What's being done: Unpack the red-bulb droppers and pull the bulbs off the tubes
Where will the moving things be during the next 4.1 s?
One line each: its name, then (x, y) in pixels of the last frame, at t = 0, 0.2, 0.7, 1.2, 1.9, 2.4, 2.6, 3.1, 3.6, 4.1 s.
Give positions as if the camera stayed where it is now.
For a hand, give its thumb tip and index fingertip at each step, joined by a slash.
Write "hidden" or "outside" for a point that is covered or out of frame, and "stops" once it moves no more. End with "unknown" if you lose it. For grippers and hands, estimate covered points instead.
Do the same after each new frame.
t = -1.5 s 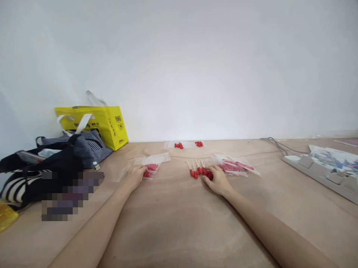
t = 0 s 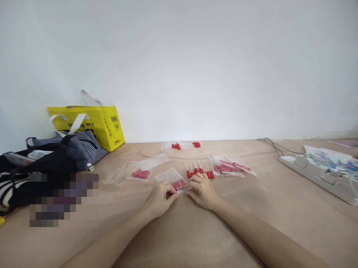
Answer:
clear zip bag of droppers: (172, 181) (172, 181) (170, 180) (173, 180) (179, 184) (178, 184) (178, 190) stops
left hand: (177, 194)/(176, 199) (177, 195)/(176, 198) (178, 189)/(178, 193) (178, 189)/(177, 195) (171, 187)/(176, 180) (171, 190)/(177, 175) (171, 198)/(179, 177) (176, 196)/(180, 184) stops
right hand: (186, 192)/(184, 189) (185, 193)/(183, 194) (183, 190)/(181, 192) (182, 193)/(180, 196) (188, 197)/(188, 196) (185, 195)/(184, 185) (185, 202)/(181, 187) (183, 206)/(184, 194) (186, 199)/(185, 195) (186, 197)/(186, 192)

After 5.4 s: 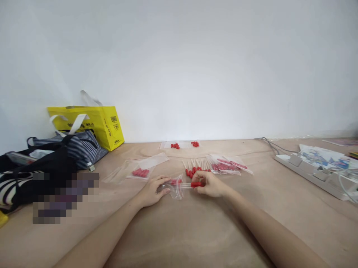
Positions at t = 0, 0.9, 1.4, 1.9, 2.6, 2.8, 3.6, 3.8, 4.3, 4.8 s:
bunch of red-bulb droppers: (193, 185) (204, 167) (205, 168) (205, 169) (205, 169) (205, 169) hidden hidden hidden hidden
bunch of red-bulb droppers: (173, 182) (173, 182) (173, 182) (179, 187) (186, 186) (190, 181) (190, 170) (188, 171) hidden hidden
left hand: (170, 189)/(174, 180) (167, 189)/(171, 179) (169, 190)/(172, 180) (172, 194)/(176, 184) (172, 195)/(176, 185) (172, 195)/(175, 184) (170, 188)/(176, 180) (175, 198)/(180, 187) (171, 189)/(172, 183) (166, 189)/(162, 191)
right hand: (197, 191)/(195, 186) (201, 167)/(202, 166) (194, 175)/(192, 177) (180, 192)/(180, 186) (188, 193)/(185, 192) (190, 184)/(187, 181) (193, 171)/(189, 172) (191, 173)/(190, 172) (185, 175)/(183, 171) (180, 173)/(180, 174)

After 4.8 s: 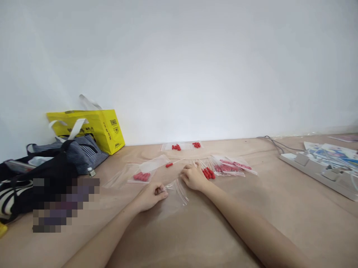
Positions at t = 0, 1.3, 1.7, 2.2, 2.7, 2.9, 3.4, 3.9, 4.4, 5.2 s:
clear zip bag of droppers: (173, 196) (118, 190) stops
clear zip bag of droppers: (142, 175) (142, 175) (142, 175) (142, 175) (142, 175) (142, 175) (147, 173) (151, 167) (175, 183) (173, 187)
empty clear zip bag: (155, 163) (155, 163) (155, 163) (155, 164) (139, 168) (131, 170) (137, 173) (142, 176) (147, 178) (130, 171)
single red-bulb dropper: (171, 164) hidden (187, 170) stops
right hand: (183, 176)/(182, 177) (199, 184)/(196, 183) (198, 183)/(196, 183) (198, 184)/(197, 185) (198, 185)/(197, 185) (197, 186)/(195, 186) (197, 187)/(194, 187) (197, 187)/(194, 187) (195, 190)/(193, 188) (185, 194)/(183, 196)

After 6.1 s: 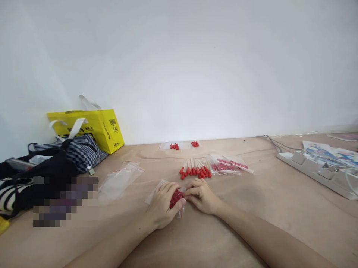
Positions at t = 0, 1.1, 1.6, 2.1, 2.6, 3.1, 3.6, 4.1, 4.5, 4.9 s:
bunch of red-bulb droppers: hidden hidden hidden hidden hidden hidden (179, 198) (185, 204) (192, 192) (206, 160)
left hand: (184, 201)/(183, 192) (180, 192)/(182, 196) (172, 186)/(174, 190) (166, 199)/(170, 186) (166, 201)/(171, 189) (166, 200)/(172, 189) (166, 200)/(171, 189) (163, 199)/(168, 188) (162, 199)/(168, 188) (162, 182)/(164, 177)
right hand: (187, 197)/(183, 199) (185, 190)/(186, 198) (188, 193)/(190, 198) (184, 198)/(178, 192) (182, 203)/(178, 195) (185, 199)/(179, 194) (183, 199)/(176, 195) (189, 220)/(182, 191) (195, 196)/(189, 195) (206, 165)/(202, 162)

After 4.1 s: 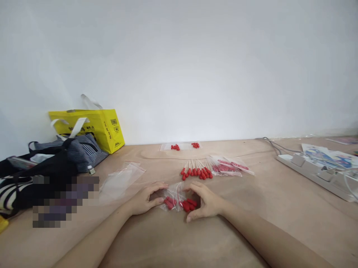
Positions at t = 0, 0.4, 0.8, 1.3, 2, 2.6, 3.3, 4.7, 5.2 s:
bunch of red-bulb droppers: (186, 204) (193, 192) (207, 161) (177, 171) (179, 173) (183, 172) stops
bunch of red-bulb droppers: (168, 202) (168, 202) (168, 202) (168, 202) (168, 202) (168, 202) (167, 202) (171, 196) (172, 196)
left hand: (164, 199)/(169, 189) (163, 200)/(169, 189) (163, 182)/(165, 177) (179, 166)/(178, 170) (181, 185)/(182, 167) (184, 180)/(183, 170) (167, 202)/(171, 188) (163, 196)/(168, 187) (162, 195)/(168, 187)
right hand: (190, 221)/(183, 192) (196, 197)/(190, 195) (207, 166)/(203, 163) (174, 175)/(174, 171) (188, 173)/(184, 172) (201, 183)/(197, 183) (172, 213)/(168, 201) (175, 201)/(170, 201) (178, 201)/(171, 199)

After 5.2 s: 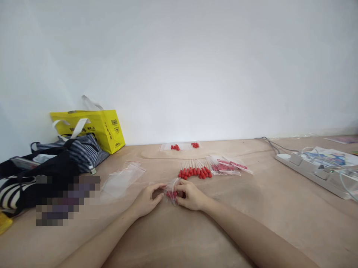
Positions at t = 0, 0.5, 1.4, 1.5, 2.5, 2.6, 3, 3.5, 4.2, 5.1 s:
clear zip bag of droppers: (168, 192) (169, 192) (163, 187) (164, 187) (163, 192) (163, 192) (170, 184) (142, 166) (136, 174) (135, 174)
clear zip bag of droppers: (227, 162) (227, 162) (227, 162) (227, 162) (227, 162) (227, 162) (225, 162) (223, 158) (172, 206) (174, 204)
bunch of red-bulb droppers: (172, 194) (173, 193) (196, 161) (190, 161) (179, 170) stops
left hand: (163, 194)/(168, 186) (164, 195)/(171, 188) (154, 187)/(153, 184) (158, 190)/(160, 186) (165, 204)/(170, 189) (166, 209)/(170, 191) (164, 197)/(168, 198) (133, 170)/(135, 175) (143, 176)/(144, 176) (184, 197)/(193, 196)
right hand: (178, 199)/(171, 198) (177, 200)/(170, 195) (196, 164)/(195, 162) (189, 163)/(188, 161) (184, 166)/(186, 169) (197, 164)/(198, 167) (224, 165)/(223, 164) (231, 154)/(231, 155) (196, 201)/(192, 207) (190, 203)/(193, 207)

